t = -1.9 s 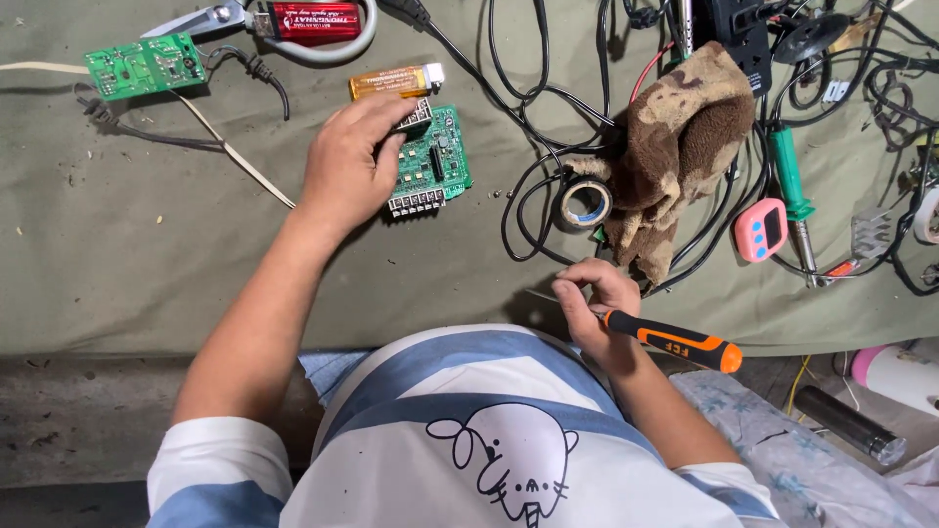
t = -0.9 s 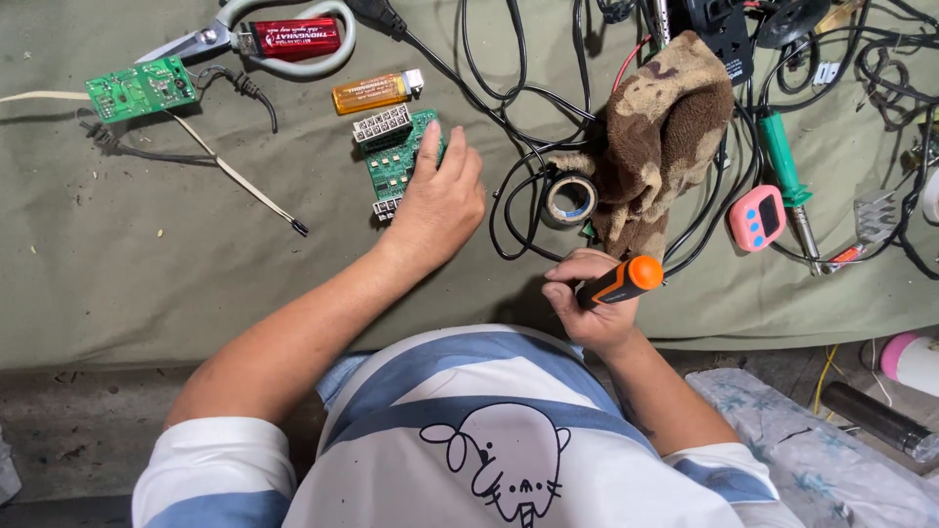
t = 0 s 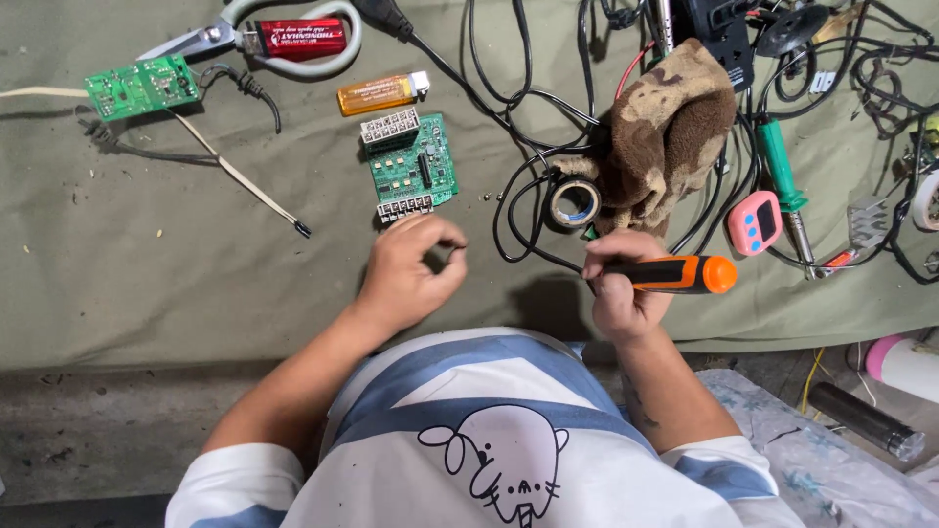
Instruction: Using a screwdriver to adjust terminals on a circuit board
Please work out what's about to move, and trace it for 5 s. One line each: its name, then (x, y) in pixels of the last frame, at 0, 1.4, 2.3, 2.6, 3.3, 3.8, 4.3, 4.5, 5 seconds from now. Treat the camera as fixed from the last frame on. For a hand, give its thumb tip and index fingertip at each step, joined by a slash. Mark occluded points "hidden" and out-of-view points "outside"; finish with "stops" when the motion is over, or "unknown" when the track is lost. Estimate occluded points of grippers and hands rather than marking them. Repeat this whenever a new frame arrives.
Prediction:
orange and black screwdriver: (646, 274) (581, 297) (567, 330) (559, 328) (574, 293) (571, 299) (558, 305) (557, 303) (556, 285)
small metal terminal screw: hidden (431, 271) (430, 270) (434, 260) (432, 260) (432, 259) (430, 251) (426, 246) (411, 234)
left hand: (462, 254)/(466, 249) (422, 270)/(432, 260) (422, 268)/(431, 257) (426, 263)/(432, 250) (425, 263)/(430, 252) (424, 262)/(429, 251) (424, 253)/(431, 237) (418, 250)/(424, 218) (416, 246)/(419, 214)
right hand: (607, 271)/(591, 246) (562, 302)/(550, 287) (518, 323)/(519, 320) (513, 314)/(514, 315) (544, 290)/(536, 285) (537, 291)/(532, 289) (516, 294)/(513, 296) (515, 290)/(512, 292) (520, 272)/(515, 274)

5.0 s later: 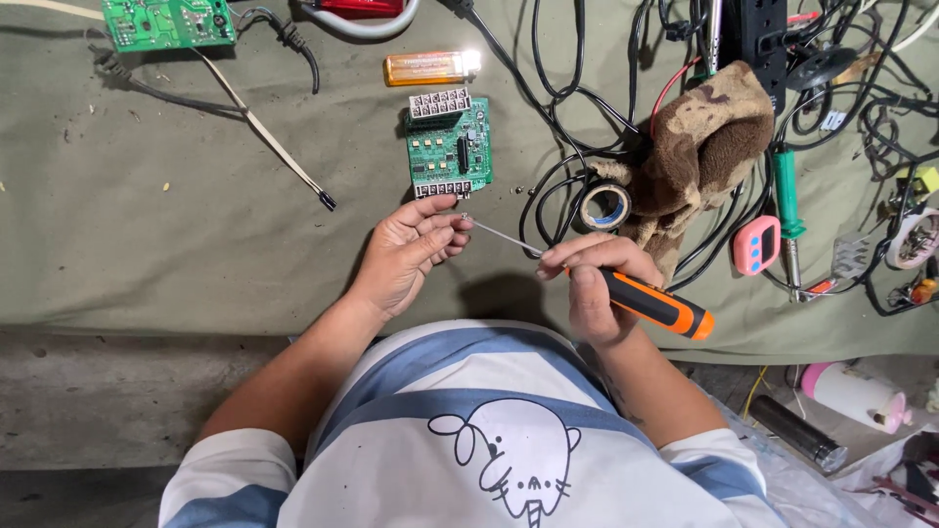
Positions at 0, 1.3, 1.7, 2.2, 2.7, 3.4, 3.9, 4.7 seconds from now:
orange and black screwdriver: (613, 286) (599, 224) (599, 225) (600, 228) (601, 219) (524, 207) (528, 213) (510, 230)
small metal terminal screw: (465, 219) (459, 195) (460, 194) (461, 194) (462, 192) hidden hidden hidden
left hand: (449, 231)/(453, 198) (452, 198)/(441, 173) (454, 197)/(442, 174) (454, 199)/(445, 175) (452, 200)/(446, 178) (455, 200)/(447, 179) (470, 204)/(463, 187) (466, 220)/(482, 195)
right hand: (579, 269)/(568, 271) (587, 203)/(577, 209) (589, 204)/(578, 211) (588, 209)/(578, 215) (585, 196)/(577, 207) (464, 190)/(485, 204) (463, 204)/(480, 209) (487, 246)/(515, 218)

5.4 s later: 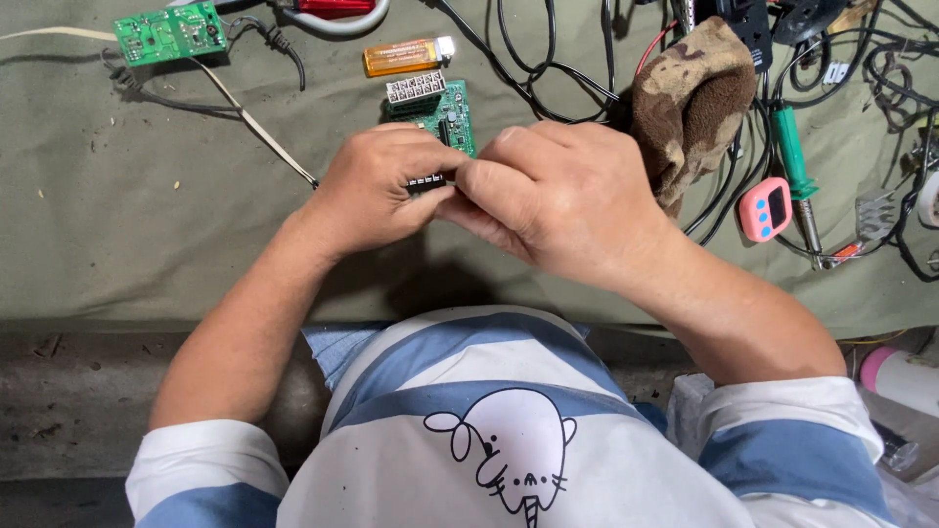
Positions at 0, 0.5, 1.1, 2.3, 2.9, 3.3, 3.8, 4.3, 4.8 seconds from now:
orange and black screwdriver: (469, 188) (456, 201) hidden (470, 210) (474, 214) (462, 196) (481, 224) hidden hidden
left hand: (457, 184)/(469, 168) (433, 205)/(425, 186) (436, 206)/(480, 176) (438, 206)/(469, 184) (443, 196)/(484, 168) (423, 200)/(464, 176) (437, 197)/(442, 199) (409, 203)/(465, 178) (465, 218)/(467, 180)
right hand: (439, 195)/(484, 183) (429, 226)/(407, 140) (483, 213)/(444, 182) (443, 233)/(477, 185) (473, 215)/(445, 184) (438, 228)/(439, 165) (445, 245)/(477, 204) (489, 231)/(419, 192) (464, 220)/(454, 193)

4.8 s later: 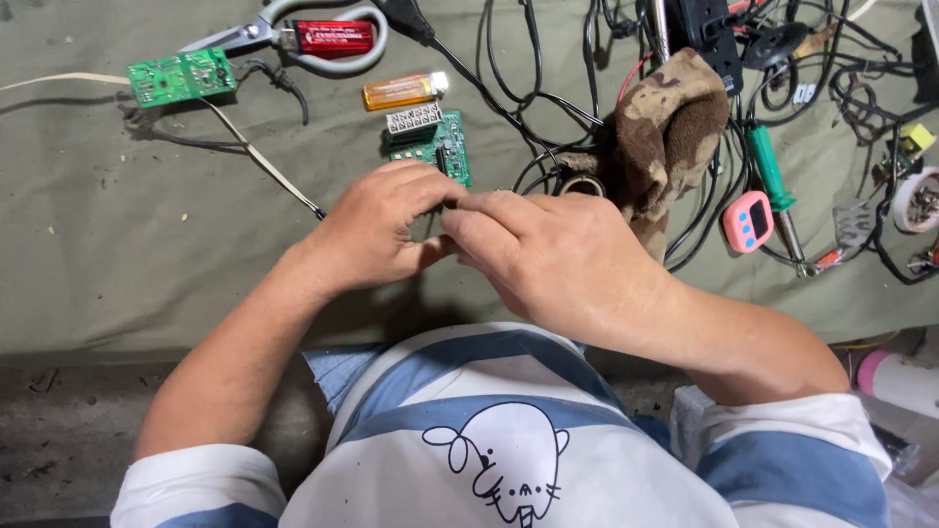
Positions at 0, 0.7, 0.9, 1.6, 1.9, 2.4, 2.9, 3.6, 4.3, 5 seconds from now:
orange and black screwdriver: hidden (476, 255) (522, 245) (542, 165) (536, 169) (509, 190) (518, 176) (509, 172) (487, 184) (524, 158)
left hand: (465, 241)/(466, 205) (444, 213)/(451, 172) (438, 209)/(430, 163) (447, 205)/(443, 184) stops
right hand: (465, 244)/(455, 218) (445, 281)/(445, 227) (478, 258)/(486, 237) (534, 178)/(514, 181) (508, 178)/(514, 183) (514, 198)/(488, 212) (509, 203)/(497, 215) (489, 192)/(488, 210) (461, 209)/(461, 221) (503, 165)/(504, 162)

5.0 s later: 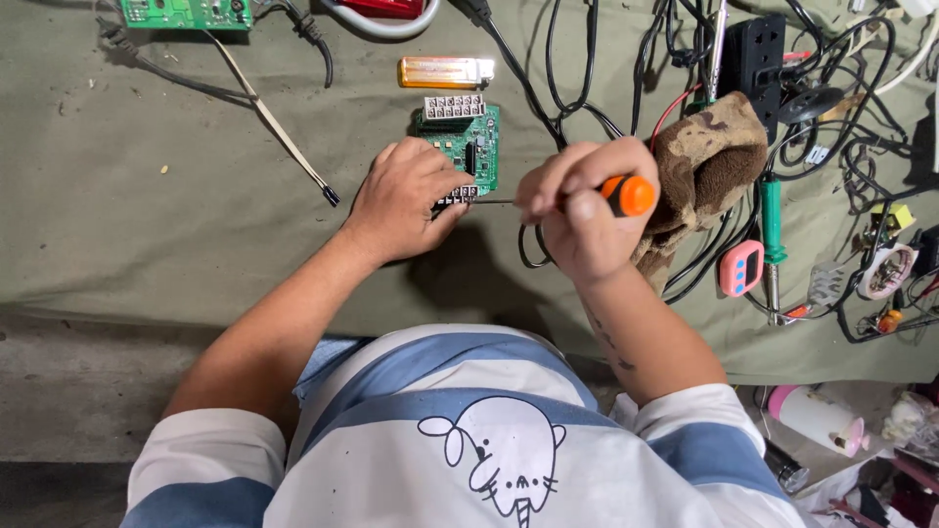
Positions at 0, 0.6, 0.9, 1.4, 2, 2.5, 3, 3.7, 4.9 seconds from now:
orange and black screwdriver: (599, 197) (591, 206) (570, 210) (563, 209) (549, 220) (547, 216) (653, 188) (676, 300) (565, 342)
left hand: (469, 207)/(468, 184) (467, 210)/(467, 186) (472, 209)/(467, 186) (472, 207)/(467, 186) (469, 204)/(468, 185) (471, 203)/(464, 184) (469, 205)/(467, 184) (534, 195)/(520, 206) (413, 255)/(408, 241)
right hand: (577, 201)/(571, 193) (645, 230)/(579, 214) (601, 242)/(551, 229) (590, 255)/(538, 235) (566, 264)/(520, 239) (577, 264)/(530, 216) (749, 199)/(679, 161) (672, 300)/(650, 281) (579, 366)/(606, 351)

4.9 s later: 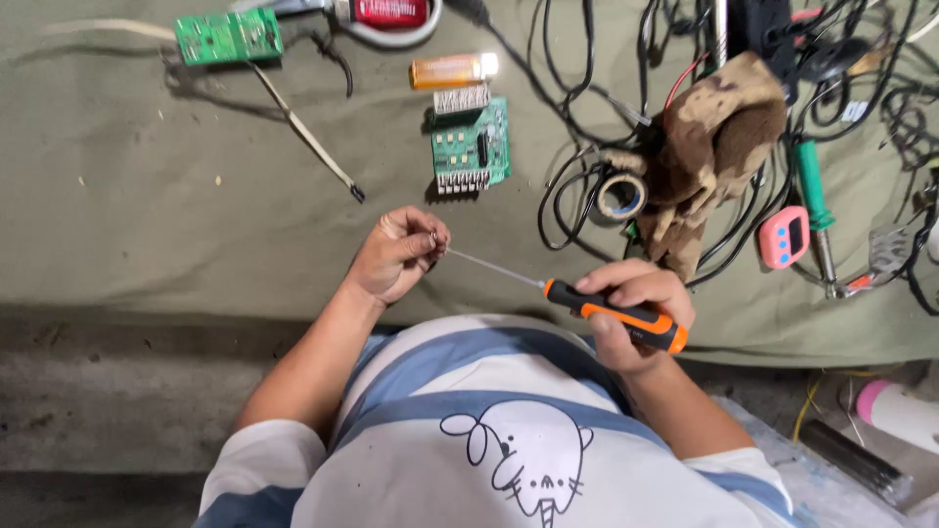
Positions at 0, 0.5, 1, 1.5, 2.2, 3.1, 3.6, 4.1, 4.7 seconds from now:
orange and black screwdriver: (580, 301) (573, 297) (572, 293) (567, 295) (580, 292) (581, 241) (578, 240) (576, 239) (588, 233)
small metal terminal screw: (443, 246) (440, 240) (441, 240) (441, 239) (440, 232) (467, 186) (468, 185) stops
left hand: (437, 242)/(432, 230) (440, 248)/(434, 235) (438, 244)/(433, 234) (440, 243)/(434, 233) (438, 241)/(445, 205) (465, 193)/(472, 164) stops
right hand: (593, 321)/(622, 307) (587, 313)/(612, 304) (586, 304)/(610, 300) (577, 303)/(602, 302) (595, 296)/(620, 300) (590, 229)/(609, 239) (581, 229)/(602, 242) (577, 232)/(601, 244) (594, 222)/(614, 235)

